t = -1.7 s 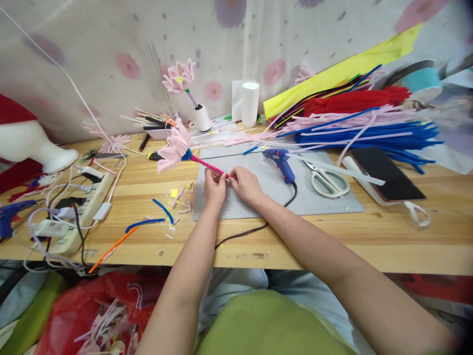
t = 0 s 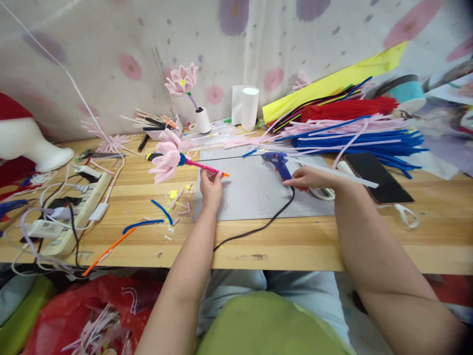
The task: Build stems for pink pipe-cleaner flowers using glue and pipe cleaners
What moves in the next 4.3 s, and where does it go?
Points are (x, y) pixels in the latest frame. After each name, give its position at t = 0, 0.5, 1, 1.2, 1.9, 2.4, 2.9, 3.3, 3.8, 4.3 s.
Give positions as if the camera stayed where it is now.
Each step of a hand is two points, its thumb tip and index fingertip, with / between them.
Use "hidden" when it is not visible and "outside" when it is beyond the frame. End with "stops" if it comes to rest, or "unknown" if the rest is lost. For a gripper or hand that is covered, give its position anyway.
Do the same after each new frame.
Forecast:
blue hot glue gun: (279, 162) (275, 154) (253, 171) (254, 171) (253, 172) (254, 172) (254, 172) (268, 161) (273, 159) (274, 161)
right hand: (282, 183)/(297, 188) (264, 164)/(263, 167) (246, 181)/(251, 184) (246, 181)/(248, 183) (246, 182)/(245, 180) (247, 182)/(249, 183) (247, 182)/(249, 183) (257, 170)/(260, 176) (264, 170)/(272, 168) (233, 183)/(237, 173)

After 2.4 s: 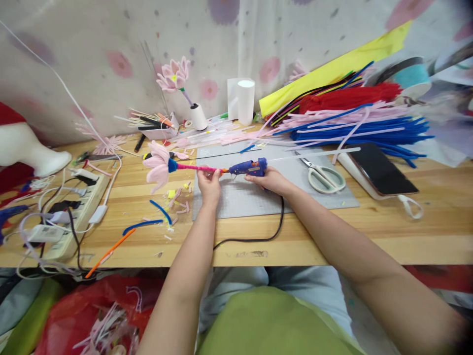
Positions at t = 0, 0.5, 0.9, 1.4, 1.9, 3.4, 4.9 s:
blue hot glue gun: (252, 168) (252, 168) (265, 156) (271, 154) stops
right hand: (245, 178)/(247, 179) (245, 178)/(248, 180) (255, 166)/(259, 172) (262, 165)/(271, 163) (231, 180)/(234, 170) (229, 175)/(233, 175) (236, 164)/(233, 165)

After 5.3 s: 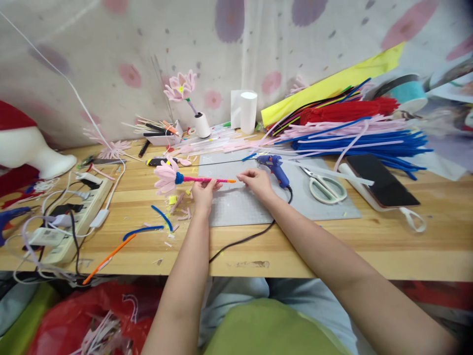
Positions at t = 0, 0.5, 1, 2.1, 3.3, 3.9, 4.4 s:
pink pipe-cleaner flower with magenta stem: (180, 178) (177, 180) (179, 179) (184, 175) stops
left hand: (218, 177)/(211, 180) (215, 178)/(210, 180) (217, 178)/(209, 180) (222, 180)/(214, 181) (219, 182)/(214, 182) (215, 177)/(212, 178) (206, 175)/(209, 177)
right hand: (237, 175)/(239, 179) (235, 178)/(235, 179) (239, 172)/(236, 176) (236, 178)/(240, 173) (232, 184)/(229, 180) (230, 188)/(230, 190) (229, 189)/(229, 192)

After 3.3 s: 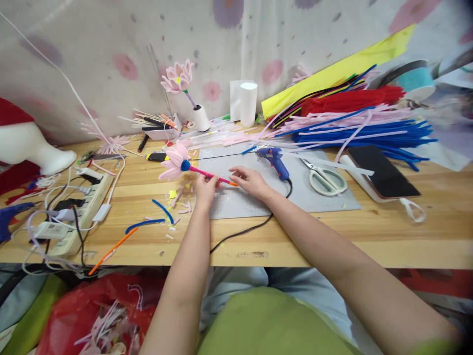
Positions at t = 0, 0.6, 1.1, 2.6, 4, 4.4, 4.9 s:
pink pipe-cleaner flower with magenta stem: (186, 166) (183, 168) (184, 168) (202, 145) (206, 176) (205, 177) (165, 153)
left hand: (218, 175)/(213, 176) (215, 171)/(211, 172) (206, 169)/(208, 170) (199, 154)/(200, 148) (205, 178)/(207, 177) (203, 177)/(204, 177) (177, 159)/(173, 160)
right hand: (232, 178)/(228, 174) (229, 181)/(229, 183) (229, 182)/(229, 186) (241, 170)/(236, 166) (232, 163)/(236, 159) (222, 166)/(224, 169) (219, 182)/(217, 180)

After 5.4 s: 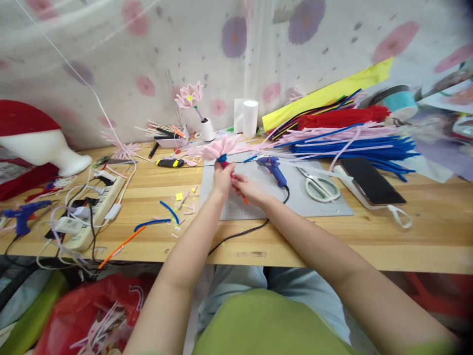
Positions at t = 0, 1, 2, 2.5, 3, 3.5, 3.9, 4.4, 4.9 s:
pink pipe-cleaner flower with magenta stem: (222, 159) (238, 151) (248, 148) (247, 147) (239, 151) (239, 152) (241, 151) (247, 148) (247, 148)
thin dark floral wire: (210, 165) (210, 165) (210, 165) (210, 165) (210, 165) (210, 165) (210, 165) (223, 157) (200, 162)
right hand: (232, 180)/(228, 179) (247, 173)/(244, 177) (252, 170)/(250, 176) (252, 170)/(250, 176) (248, 173)/(246, 176) (249, 175)/(246, 177) (249, 175)/(248, 177) (253, 173)/(252, 176) (253, 173)/(252, 175)

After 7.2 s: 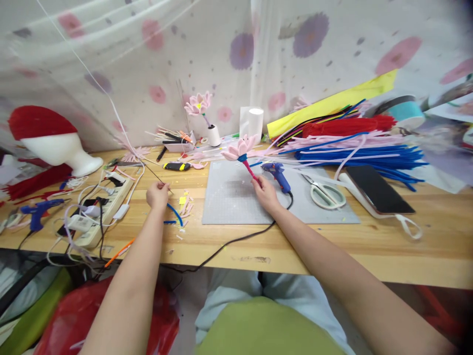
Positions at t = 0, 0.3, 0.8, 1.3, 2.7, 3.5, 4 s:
pink pipe-cleaner flower with magenta stem: (242, 158) (241, 158) (242, 159) (239, 160) (191, 168) (191, 162) (201, 171)
thin dark floral wire: (148, 168) (159, 144) hidden hidden hidden hidden hidden
right hand: (253, 181)/(252, 185) (252, 182)/(252, 185) (252, 181)/(252, 184) (252, 181)/(250, 183) (223, 193)/(226, 199) (240, 181)/(236, 184) (243, 186)/(248, 191)

